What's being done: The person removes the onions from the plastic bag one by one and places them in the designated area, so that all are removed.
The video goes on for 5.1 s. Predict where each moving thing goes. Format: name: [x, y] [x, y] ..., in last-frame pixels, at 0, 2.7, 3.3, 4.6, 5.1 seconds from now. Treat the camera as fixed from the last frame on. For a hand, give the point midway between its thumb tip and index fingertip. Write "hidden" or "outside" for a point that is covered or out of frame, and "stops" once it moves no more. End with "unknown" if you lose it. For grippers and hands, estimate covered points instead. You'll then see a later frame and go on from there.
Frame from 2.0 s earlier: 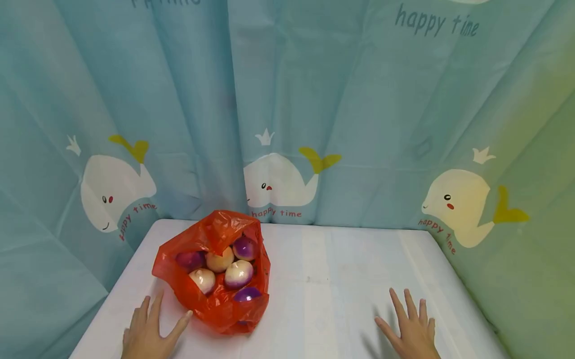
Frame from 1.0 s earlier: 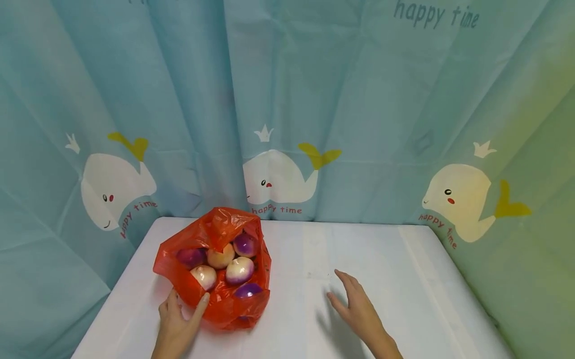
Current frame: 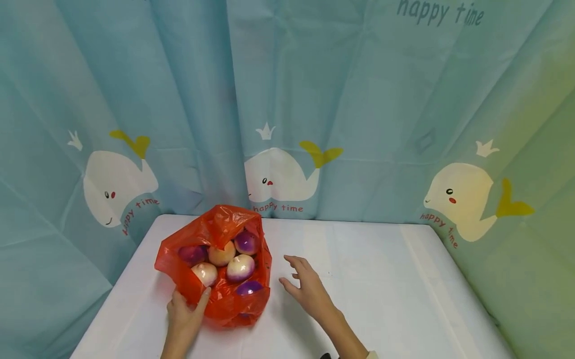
white and purple onion: [250, 289] [247, 293] [251, 276] [299, 266] [307, 266]
right hand: [281, 269] [240, 292] [247, 274] [299, 266] [310, 267]

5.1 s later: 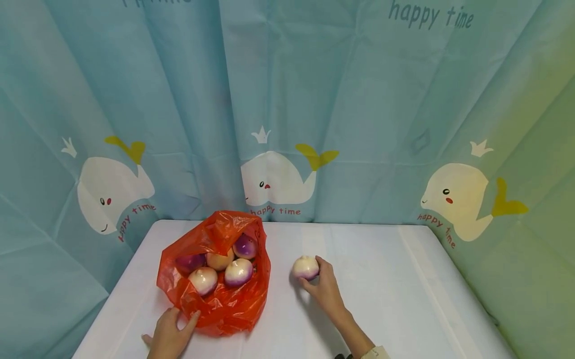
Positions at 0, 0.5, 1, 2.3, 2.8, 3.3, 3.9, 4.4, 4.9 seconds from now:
left hand: [193, 315] [175, 302] [179, 298] [189, 307] stops
right hand: [308, 270] [312, 268] [312, 273] [313, 273] [306, 263] [273, 259] [234, 271] [227, 268] [232, 270]

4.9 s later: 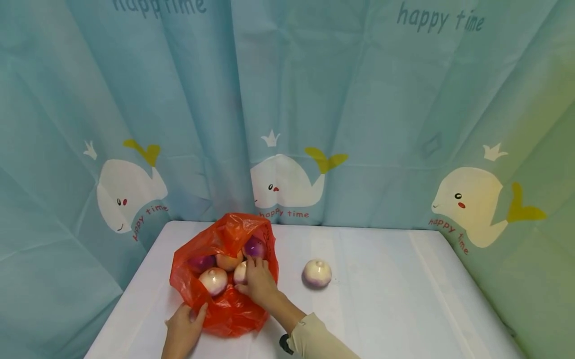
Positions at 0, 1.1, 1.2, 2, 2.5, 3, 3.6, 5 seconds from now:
white and purple onion: [243, 274] [244, 276] [244, 276] [243, 276] [258, 279] [277, 274] [305, 260] [365, 273]
right hand: [241, 271] [245, 275] [245, 275] [242, 276] [262, 280] [282, 277] [310, 264] [371, 277]

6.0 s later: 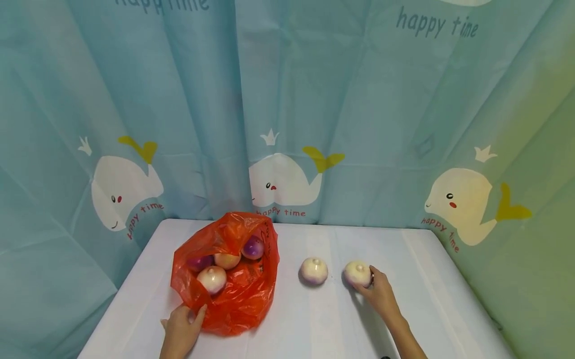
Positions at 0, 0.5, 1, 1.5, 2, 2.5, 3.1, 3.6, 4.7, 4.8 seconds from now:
white and purple onion: [358, 274] [358, 276] [353, 274] [354, 275] [353, 276] [353, 275] [346, 272] stops
right hand: [365, 278] [365, 281] [361, 277] [360, 280] [359, 281] [360, 280] [353, 275] [356, 266] [253, 268] [250, 263]

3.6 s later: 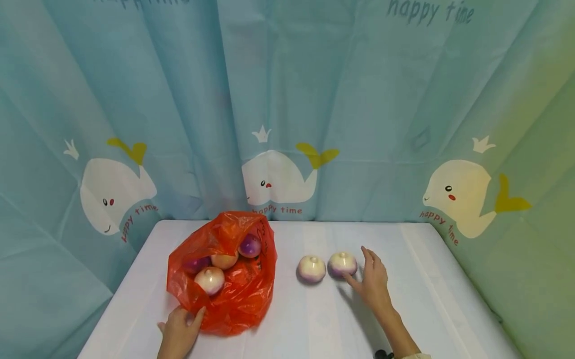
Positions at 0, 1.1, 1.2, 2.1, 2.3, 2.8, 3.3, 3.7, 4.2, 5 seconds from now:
white and purple onion: [251, 246] [251, 246] [251, 246] [250, 245] [248, 247] [248, 249] [248, 250] [247, 253] [247, 257] [252, 262]
right hand: [354, 263] [249, 268] [246, 263] [240, 256] [242, 252] [244, 253] [243, 252] [240, 252] [244, 258] [252, 262]

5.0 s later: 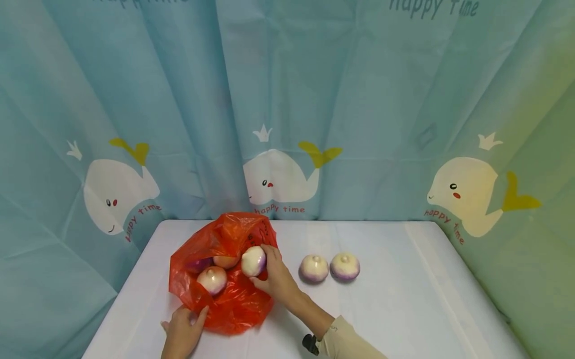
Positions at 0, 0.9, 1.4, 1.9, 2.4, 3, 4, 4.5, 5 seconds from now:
white and purple onion: [254, 261] [270, 264] [279, 260] [295, 254] [310, 256] [332, 256] [371, 256] [376, 262] [375, 266]
right hand: [254, 262] [272, 267] [282, 263] [297, 258] [313, 260] [337, 261] [377, 261] [383, 268] [381, 271]

